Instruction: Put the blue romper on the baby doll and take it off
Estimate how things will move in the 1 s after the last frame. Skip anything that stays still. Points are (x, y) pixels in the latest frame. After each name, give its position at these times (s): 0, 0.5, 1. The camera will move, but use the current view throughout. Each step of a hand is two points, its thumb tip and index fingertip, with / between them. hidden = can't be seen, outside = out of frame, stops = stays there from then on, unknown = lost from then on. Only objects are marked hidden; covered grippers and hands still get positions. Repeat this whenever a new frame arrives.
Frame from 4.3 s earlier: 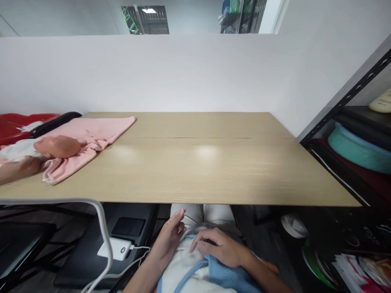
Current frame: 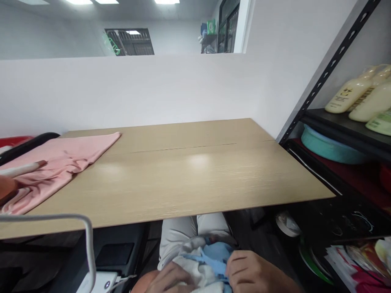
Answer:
blue romper: (217, 262) (224, 269) (222, 271)
right hand: outside (218, 267)/(208, 254) (190, 264)/(193, 259)

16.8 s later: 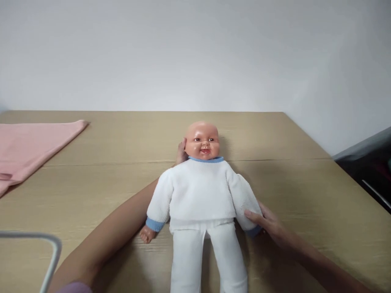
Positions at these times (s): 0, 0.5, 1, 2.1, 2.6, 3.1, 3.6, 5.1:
baby doll in white outfit: (203, 203) (201, 197) (200, 192) (197, 184) stops
right hand: (244, 208)/(233, 197) (242, 210)/(240, 203) (241, 212)/(240, 204) (242, 214)/(242, 194) stops

